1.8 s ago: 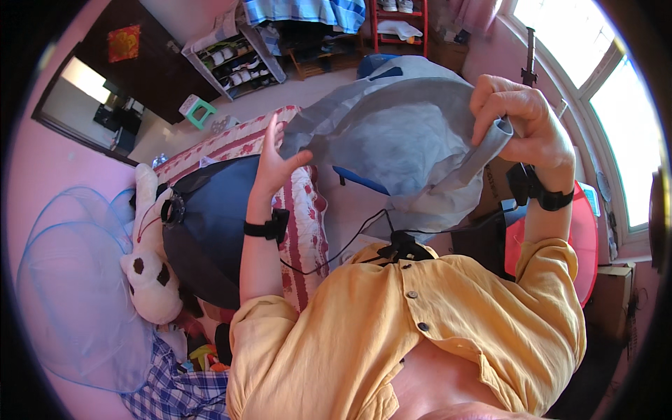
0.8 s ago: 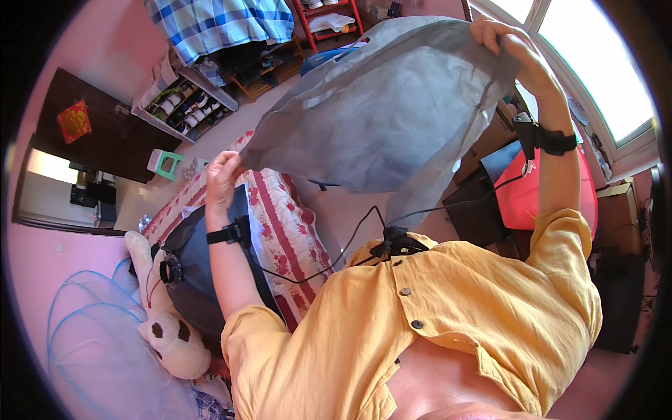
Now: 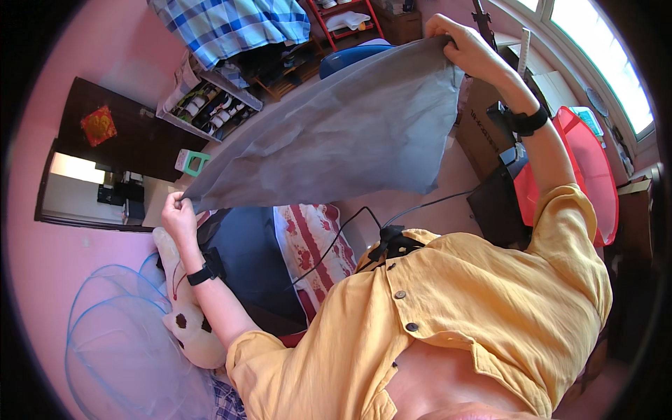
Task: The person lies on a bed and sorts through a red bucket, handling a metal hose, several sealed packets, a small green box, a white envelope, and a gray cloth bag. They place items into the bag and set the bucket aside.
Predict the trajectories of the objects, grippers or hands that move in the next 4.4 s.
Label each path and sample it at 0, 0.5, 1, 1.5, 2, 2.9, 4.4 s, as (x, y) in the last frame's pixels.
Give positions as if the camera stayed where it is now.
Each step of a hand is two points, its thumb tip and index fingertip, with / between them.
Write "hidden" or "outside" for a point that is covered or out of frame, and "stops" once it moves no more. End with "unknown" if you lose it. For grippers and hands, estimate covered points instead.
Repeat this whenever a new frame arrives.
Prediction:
gray cloth bag: (341, 136) (336, 154) (334, 158) (323, 143) (322, 143) (346, 157) (367, 128)
left hand: (183, 201)/(182, 198) (160, 215)/(160, 210) (165, 211)/(162, 210) (157, 213)/(154, 203) (169, 216)/(167, 211) (261, 141)/(256, 141) (365, 178)/(342, 159)
right hand: (452, 45)/(429, 32) (436, 49)/(420, 45) (437, 53)/(422, 49) (449, 37)/(447, 37) (468, 45)/(462, 36) (369, 86)/(373, 80) (356, 51)/(356, 41)

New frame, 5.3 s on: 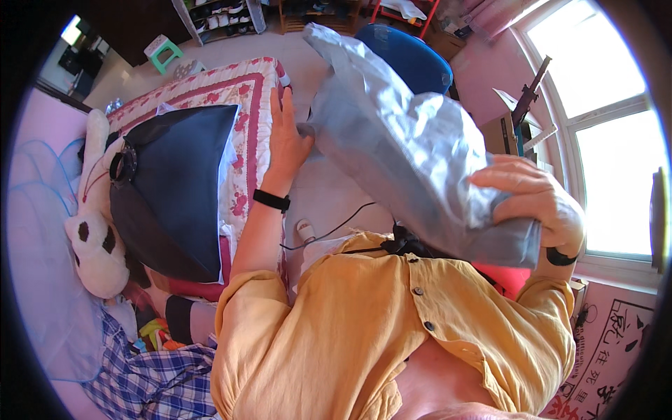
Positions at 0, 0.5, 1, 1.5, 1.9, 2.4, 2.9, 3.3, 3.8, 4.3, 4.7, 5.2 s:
gray cloth bag: (410, 152) (391, 211) (441, 216) (430, 136) (428, 140) (417, 152) (429, 148) (417, 163) (414, 172) (407, 179) (412, 175) (415, 187)
left hand: (309, 132)/(292, 93) (323, 161)/(342, 145) (315, 250)/(328, 228) (281, 170)/(287, 161) (277, 142)/(282, 140) (372, 110)/(377, 102) (399, 127)/(389, 100) (333, 152)/(319, 145) (402, 153)/(404, 143) (411, 154)/(403, 136) (399, 132)/(399, 124) (402, 163)/(420, 159)
right hand: (513, 229)/(505, 216) (484, 261)/(464, 257) (533, 251)/(534, 234) (557, 107)/(555, 103) (554, 114)/(555, 115) (491, 129)/(505, 103) (461, 145)/(453, 132) (466, 156)/(460, 142) (427, 158)/(419, 147) (424, 166)/(413, 153) (432, 169)/(439, 147) (430, 163)/(426, 148)

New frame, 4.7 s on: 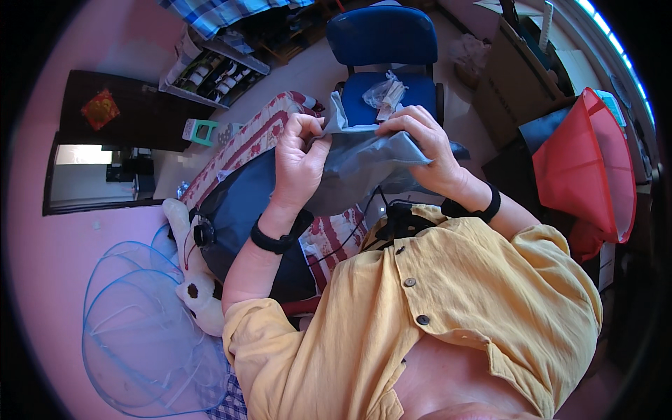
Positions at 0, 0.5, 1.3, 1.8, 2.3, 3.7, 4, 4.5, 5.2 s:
gray cloth bag: (362, 163) (377, 170) (360, 158) (327, 107) (360, 97) (383, 119) (416, 212) (396, 153) (390, 141)
left hand: (329, 135)/(321, 131) (354, 156)/(358, 146) (331, 125)/(333, 114) (264, 51)/(224, 25) (285, 121)/(305, 107) (317, 152)/(315, 135) (360, 233)/(366, 227) (334, 166)/(336, 159) (330, 152)/(321, 104)
right hand: (386, 145)/(374, 122) (380, 141)/(370, 129) (367, 143)/(364, 118) (374, 97)/(368, 95) (416, 44)/(397, 48) (436, 142)/(423, 123) (452, 220)/(443, 208) (434, 119)/(432, 110) (349, 115)/(334, 100)

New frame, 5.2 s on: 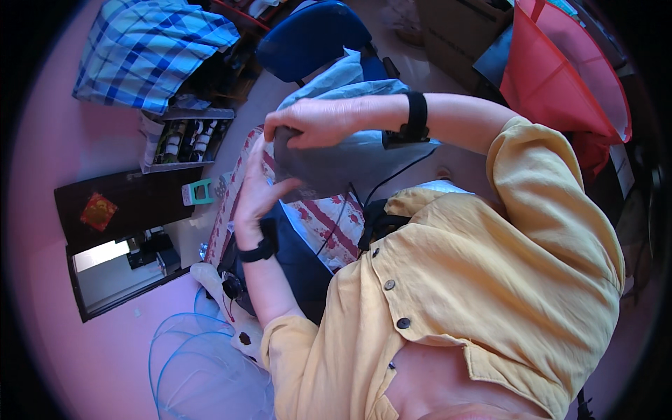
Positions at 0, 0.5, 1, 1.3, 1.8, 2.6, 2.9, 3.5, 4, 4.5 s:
gray cloth bag: (341, 147) (339, 141) (315, 156) (269, 119) (280, 71) (344, 54) (336, 75) (363, 136) (386, 206) (397, 175)
left hand: (294, 180)/(268, 141) (291, 167)/(291, 156) (259, 188)/(256, 176) (200, 191)/(167, 174) (235, 164)/(248, 138) (269, 134)/(272, 103) (274, 118)/(266, 96) (297, 163)/(289, 143) (315, 217)/(319, 199) (341, 206)/(348, 202)
right hand: (287, 146)/(269, 139) (386, 152)/(372, 130) (367, 138)/(353, 123) (354, 100)/(341, 95) (378, 94)/(360, 87) (438, 98)/(424, 76) (425, 109)/(408, 71) (436, 149)/(427, 137) (450, 202)/(437, 190) (447, 177)/(453, 151)

